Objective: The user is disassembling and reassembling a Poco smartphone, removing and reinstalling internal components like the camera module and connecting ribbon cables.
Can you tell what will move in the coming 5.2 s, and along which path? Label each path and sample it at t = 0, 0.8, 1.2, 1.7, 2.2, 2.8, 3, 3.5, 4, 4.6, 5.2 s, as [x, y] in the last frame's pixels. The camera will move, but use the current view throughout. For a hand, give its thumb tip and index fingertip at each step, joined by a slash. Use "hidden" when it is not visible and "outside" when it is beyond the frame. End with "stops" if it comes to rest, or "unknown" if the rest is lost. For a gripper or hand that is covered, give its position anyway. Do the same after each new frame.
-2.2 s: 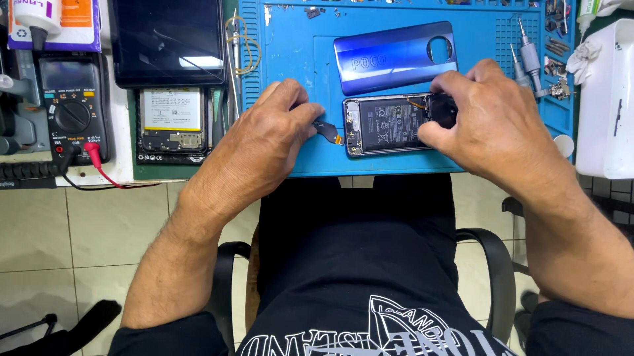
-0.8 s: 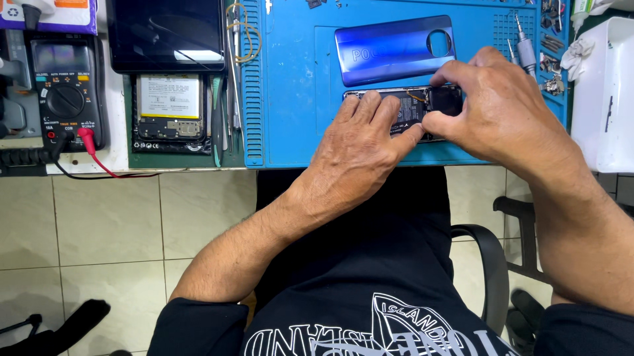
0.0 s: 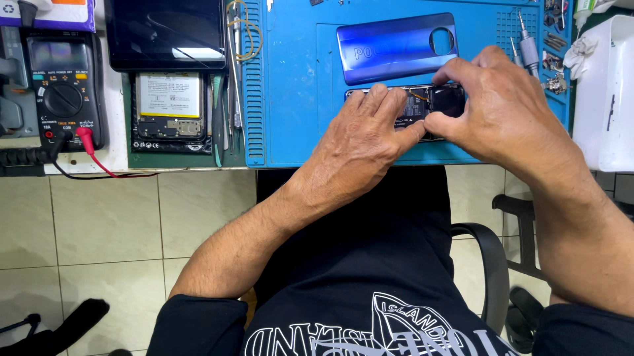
left hand: [395, 124]/[420, 117] [392, 120]/[422, 115] [393, 123]/[428, 114] [391, 119]/[416, 107] [390, 118]/[407, 121] [393, 119]/[405, 121] [397, 120]/[403, 123] [396, 123]/[404, 122] [394, 121]/[404, 122] [397, 120]/[407, 118] [407, 114]/[411, 119]
right hand: [431, 118]/[437, 78] [456, 137]/[441, 120] [462, 136]/[440, 119] [431, 122]/[444, 117] [445, 117]/[447, 118] [444, 117]/[449, 120] [444, 130]/[438, 126] [430, 127]/[436, 124] [440, 120]/[444, 126] [437, 121]/[438, 126] [437, 117]/[446, 120]

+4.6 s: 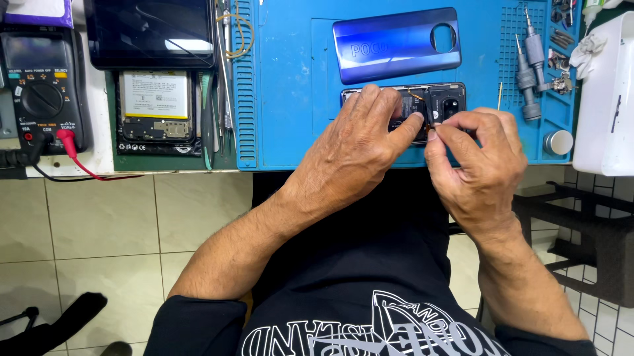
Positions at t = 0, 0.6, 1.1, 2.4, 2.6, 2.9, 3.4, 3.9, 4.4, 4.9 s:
left hand: [394, 125]/[404, 123] [405, 118]/[409, 124] [402, 112]/[402, 125] [395, 117]/[391, 132] [394, 118]/[390, 132] [393, 119]/[393, 131] [397, 119]/[395, 131] [401, 120]/[398, 131] [406, 113]/[406, 126] [395, 116]/[407, 118]
right hand: [436, 125]/[437, 130] [436, 120]/[445, 124] [442, 120]/[450, 126] [445, 118]/[454, 125] [445, 118]/[453, 125] [445, 119]/[453, 124] [446, 118]/[454, 125] [442, 126]/[437, 123] [444, 132]/[433, 122] [467, 138]/[441, 125]

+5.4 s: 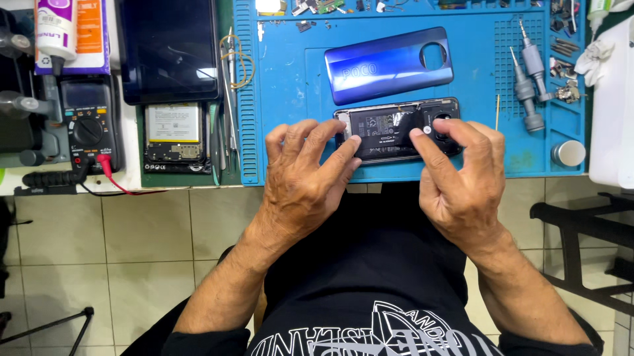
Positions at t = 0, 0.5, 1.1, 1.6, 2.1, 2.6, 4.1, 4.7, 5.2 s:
black ribbon cable with orange connectors: [386, 141] [360, 144] stops
left hand: [353, 152]/[354, 139] [337, 158]/[335, 142] [333, 157]/[343, 142] [333, 156]/[343, 143] [356, 168]/[345, 144] [352, 165]/[344, 146] [353, 170]/[350, 147] [346, 165]/[347, 142] [345, 164]/[345, 142]
right hand: [444, 146]/[417, 129] [381, 159]/[364, 140] [382, 159]/[365, 142] [385, 156]/[367, 142] stops

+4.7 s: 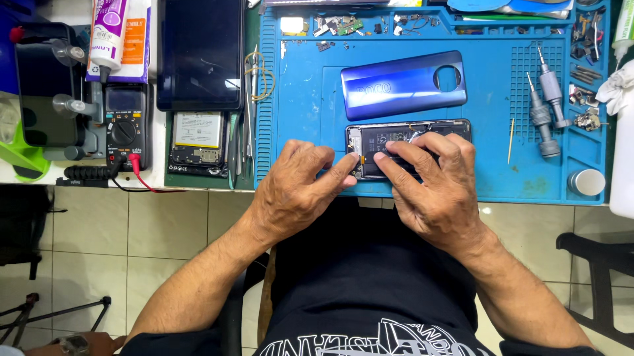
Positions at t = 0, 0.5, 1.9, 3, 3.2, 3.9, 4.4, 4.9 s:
left hand: [353, 178]/[355, 156] [352, 177]/[354, 156] [348, 172]/[358, 160] [346, 177]/[343, 160] [346, 178]/[344, 160] [352, 181]/[353, 165] [352, 177]/[354, 160] [355, 181]/[358, 159]
right hand: [391, 172]/[378, 157] [393, 175]/[377, 158] [386, 173]/[373, 158] [381, 172]/[363, 158] [384, 173]/[363, 159] [381, 174]/[364, 161] stops

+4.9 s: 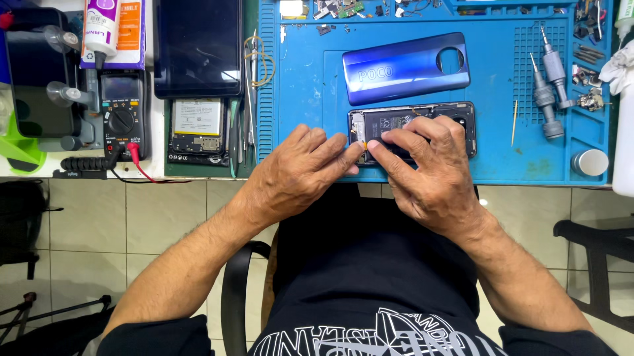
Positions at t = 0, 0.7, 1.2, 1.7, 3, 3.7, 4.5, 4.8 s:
black ribbon cable with orange connectors: [367, 146] [370, 146] [372, 145] [371, 145] [397, 144] stops
left hand: [359, 164]/[361, 142] [359, 165]/[363, 141] [345, 151]/[348, 140] [362, 150]/[349, 142] [364, 138]/[361, 137] [362, 145]/[357, 141] stops
right hand: [387, 159]/[372, 144] [385, 157]/[372, 143] [382, 150]/[371, 130] [374, 151]/[370, 129] [450, 132]/[430, 103] [448, 131]/[450, 89] [460, 154]/[456, 144] [452, 165]/[442, 154]

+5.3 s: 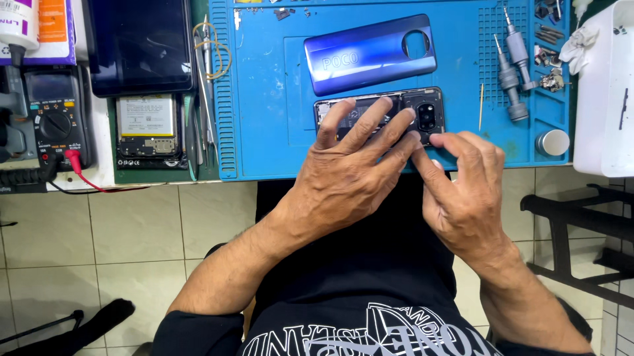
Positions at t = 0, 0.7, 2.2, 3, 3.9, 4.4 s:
gray precision screwdriver: [509, 79] [509, 79] [520, 86] [524, 142] [546, 136] [535, 132]
left hand: [402, 158]/[416, 131] [410, 155]/[417, 151] [417, 184]/[415, 145] [482, 195]/[464, 115] [460, 200]/[465, 132] [455, 211]/[459, 139]
right hand: [438, 158]/[415, 142] [455, 153]/[431, 136] [537, 93]/[546, 67] [523, 137]/[561, 113] [529, 120]/[589, 101] [511, 118]/[564, 97]

